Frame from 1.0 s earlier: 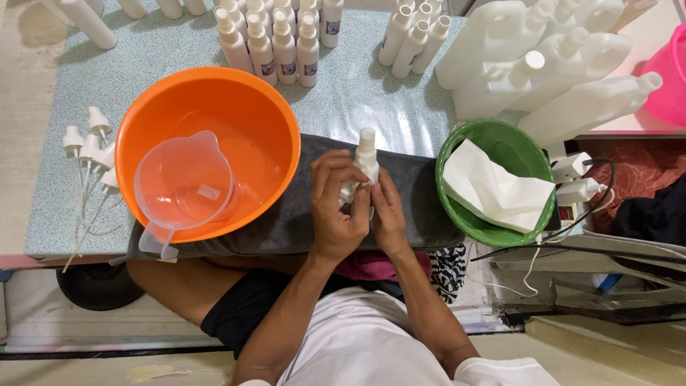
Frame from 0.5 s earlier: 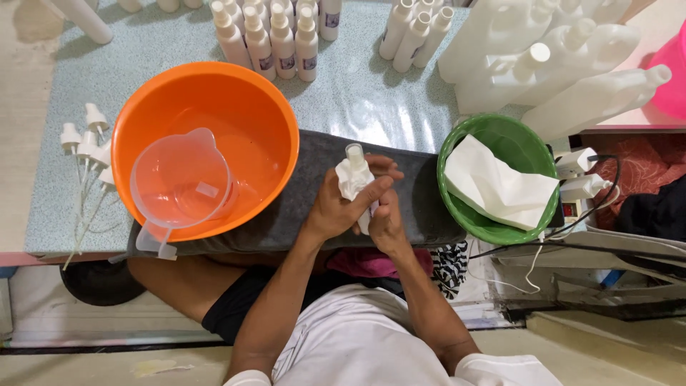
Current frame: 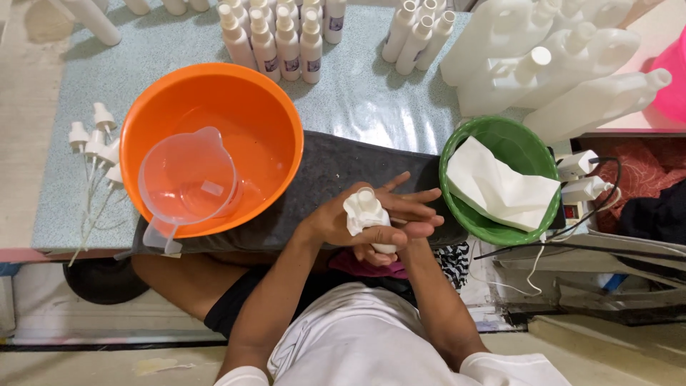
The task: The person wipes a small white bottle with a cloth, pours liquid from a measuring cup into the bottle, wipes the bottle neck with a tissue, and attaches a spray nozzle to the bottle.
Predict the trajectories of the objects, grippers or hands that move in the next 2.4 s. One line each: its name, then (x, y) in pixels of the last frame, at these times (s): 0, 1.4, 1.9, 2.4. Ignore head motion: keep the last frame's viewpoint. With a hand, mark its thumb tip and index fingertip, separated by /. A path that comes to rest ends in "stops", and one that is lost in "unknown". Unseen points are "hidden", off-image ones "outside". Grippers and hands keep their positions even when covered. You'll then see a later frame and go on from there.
small white spray bottle: (374, 227) (359, 192) (354, 232) (369, 213)
crumpled white tissue: (362, 213) (354, 179) (345, 213) (351, 205)
left hand: (409, 246)/(436, 217) (389, 183)/(393, 154) (379, 253)/(412, 231) (403, 210)/(402, 225)
right hand: (370, 249)/(344, 218) (344, 215)/(343, 225) (345, 237)/(355, 239) (350, 258)/(363, 249)

